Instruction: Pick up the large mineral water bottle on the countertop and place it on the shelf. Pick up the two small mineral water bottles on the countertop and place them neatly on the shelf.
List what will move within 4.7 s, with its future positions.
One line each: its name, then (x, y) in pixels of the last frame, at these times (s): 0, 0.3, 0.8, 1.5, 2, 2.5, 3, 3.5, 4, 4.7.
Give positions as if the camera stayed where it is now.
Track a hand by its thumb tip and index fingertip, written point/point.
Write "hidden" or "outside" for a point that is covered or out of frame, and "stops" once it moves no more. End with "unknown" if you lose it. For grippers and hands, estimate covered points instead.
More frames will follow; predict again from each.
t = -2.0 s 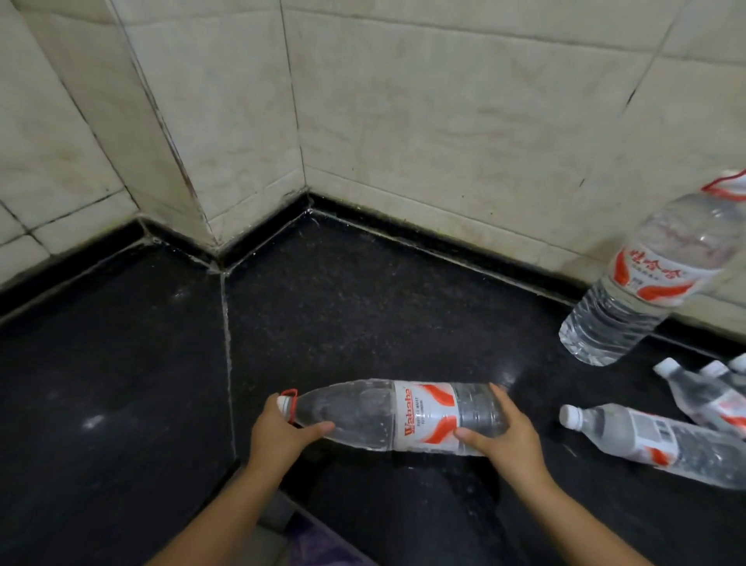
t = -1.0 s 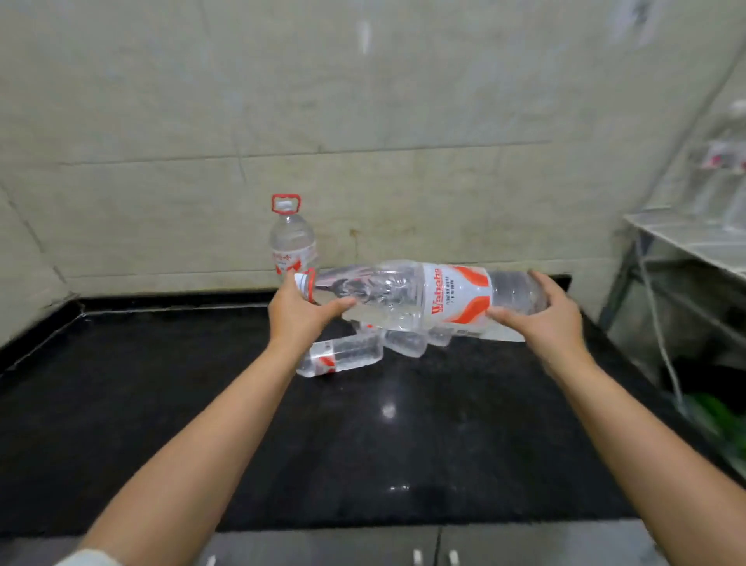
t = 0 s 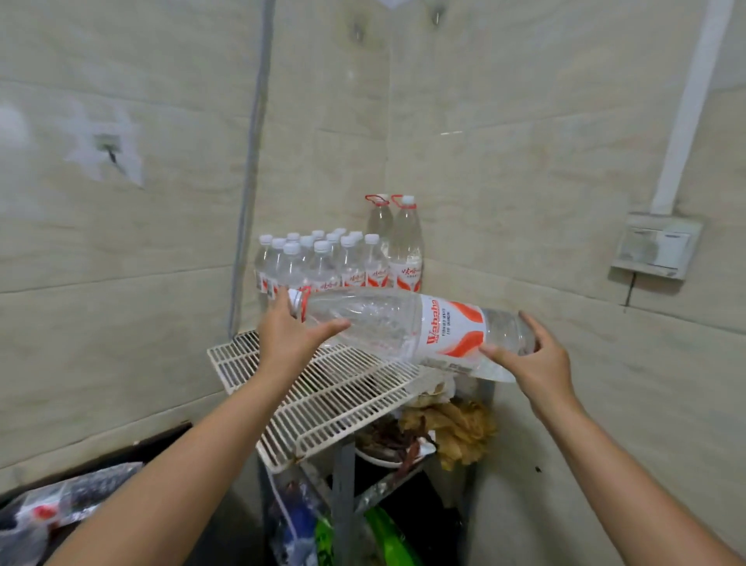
large water bottle with red handle: (413, 331) (431, 301) (429, 292) (455, 267) (451, 266) (444, 260) (440, 266) (438, 263) (434, 259) (451, 257)
left hand: (351, 316)/(311, 284) (377, 299)/(348, 293) (394, 271)/(368, 258) (447, 227)/(442, 206) (446, 229)/(440, 199) (438, 229)/(430, 196) (370, 274)/(362, 241) (357, 283)/(334, 257) (357, 280)/(334, 256) (332, 315)/(310, 286)
right hand: (477, 346)/(516, 308) (469, 314)/(487, 286) (441, 314)/(438, 309) (441, 301)/(456, 270) (433, 303)/(455, 271) (419, 291)/(453, 265) (426, 293)/(452, 264) (421, 302)/(452, 273) (415, 295)/(447, 270) (411, 303)/(419, 280)

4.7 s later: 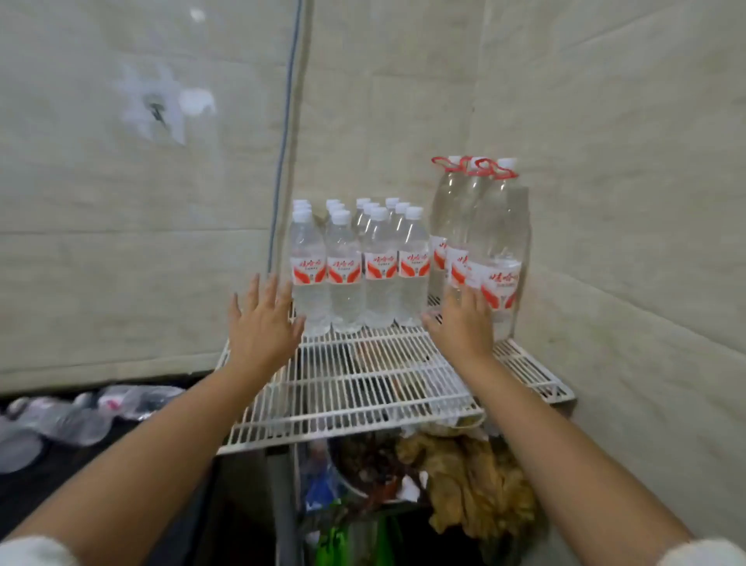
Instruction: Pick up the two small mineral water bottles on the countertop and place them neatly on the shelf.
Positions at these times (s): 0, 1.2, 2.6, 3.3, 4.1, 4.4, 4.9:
small water bottle with white cap: hidden outside outside outside outside outside (97, 344)
small water bottle with white cap: hidden outside outside outside outside outside (217, 395)
right hand: (421, 313)/(447, 281) outside outside outside outside outside (183, 389)/(257, 319)

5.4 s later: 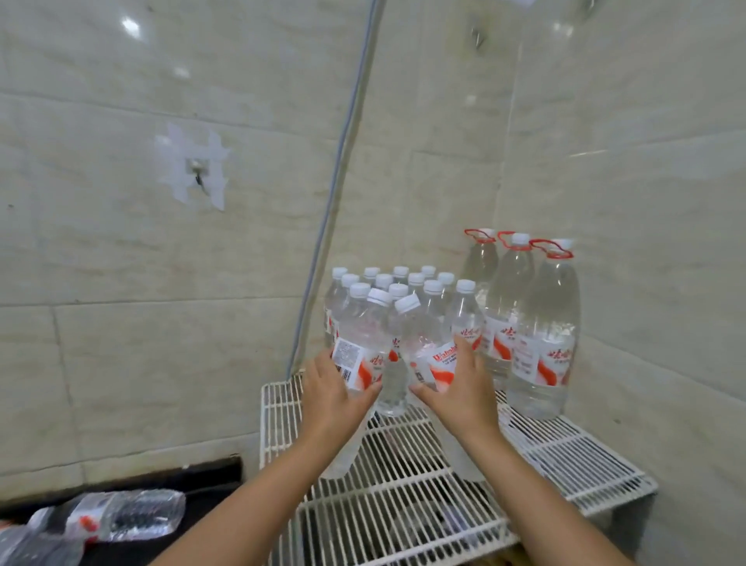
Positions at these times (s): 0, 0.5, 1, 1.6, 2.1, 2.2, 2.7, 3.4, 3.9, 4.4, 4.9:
small water bottle with white cap: (356, 383) (373, 375) (380, 378) (370, 380) (372, 376) (374, 373) (374, 371) (375, 361) stops
small water bottle with white cap: (443, 383) (431, 367) (443, 370) (415, 373) (413, 372) (413, 369) stops
left hand: (381, 379)/(337, 347) (401, 382)/(361, 353) (411, 389)/(372, 358) (394, 389)/(366, 357) (395, 383)/(379, 348) (394, 382)/(383, 349) (397, 377)/(375, 349) (295, 427)/(272, 394) outside outside outside
right hand: (408, 380)/(452, 328) (425, 373)/(428, 332) (426, 365)/(463, 332) (417, 370)/(419, 332) (414, 379)/(422, 337) (414, 378)/(422, 335) (414, 401)/(433, 341) (412, 406)/(410, 370) outside outside outside

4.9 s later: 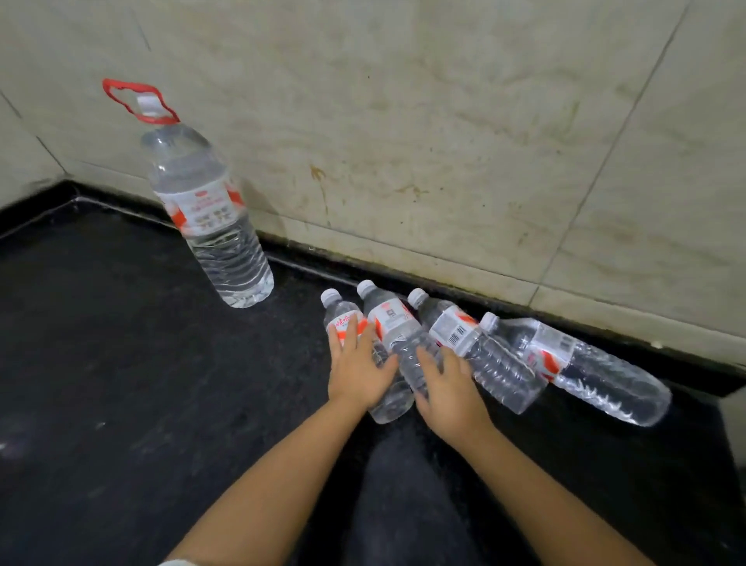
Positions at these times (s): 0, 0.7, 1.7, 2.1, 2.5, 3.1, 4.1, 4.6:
small water bottle with white cap: (366, 356) outside outside outside hidden hidden hidden hidden
small water bottle with white cap: (402, 337) (437, 561) outside outside hidden hidden hidden hidden
left hand: (396, 350)/(369, 314) outside/(340, 508) outside/(296, 505) outside/(439, 562) unknown
right hand: (413, 420)/(423, 364) outside outside outside unknown

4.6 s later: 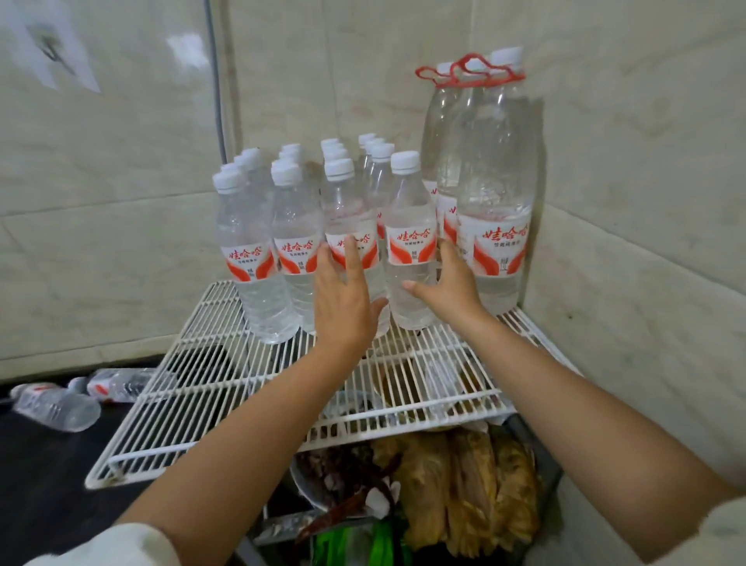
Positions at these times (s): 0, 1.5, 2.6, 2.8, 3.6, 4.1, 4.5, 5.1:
small water bottle with white cap: (56, 406) (56, 406) (56, 406) (56, 406) (17, 454) outside outside outside
small water bottle with white cap: (124, 385) (124, 385) (118, 386) (132, 384) (100, 441) (45, 546) (51, 551) (44, 528)
left hand: (386, 290)/(347, 225) outside outside (48, 394)/(56, 379) outside/(30, 455) outside outside outside
right hand: (400, 279)/(420, 238) (11, 425)/(33, 363) (87, 398)/(111, 368) (105, 398)/(131, 366) (52, 468)/(96, 418) outside/(24, 550) outside/(22, 498) outside/(4, 485)

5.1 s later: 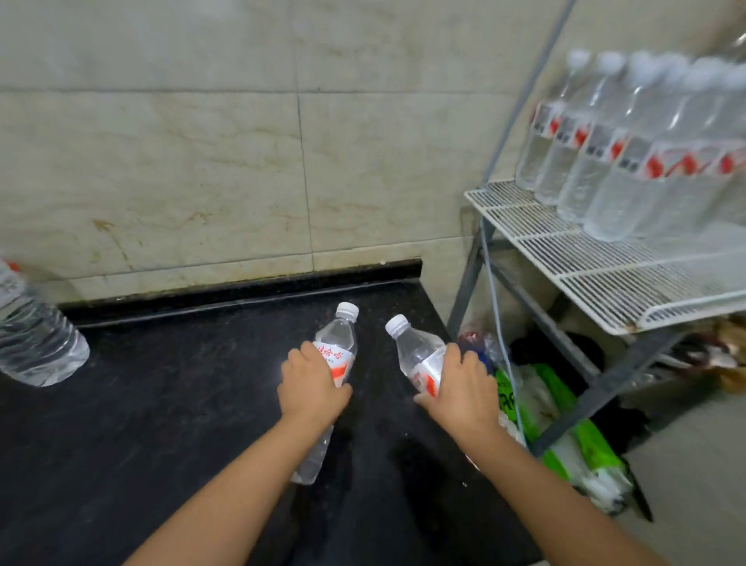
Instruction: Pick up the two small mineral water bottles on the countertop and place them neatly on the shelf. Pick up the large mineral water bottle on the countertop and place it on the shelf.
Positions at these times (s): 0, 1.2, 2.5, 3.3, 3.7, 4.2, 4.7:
small water bottle with white cap: (325, 393) (726, 167) outside outside outside outside hidden
small water bottle with white cap: (449, 387) outside outside outside outside outside hidden
left hand: (345, 381)/(311, 353) (730, 167)/(681, 125) outside/(722, 144) outside outside (669, 261)/(632, 233) outside
right hand: (411, 391)/(444, 348) outside outside outside outside (708, 256)/(718, 209) outside/(378, 496)

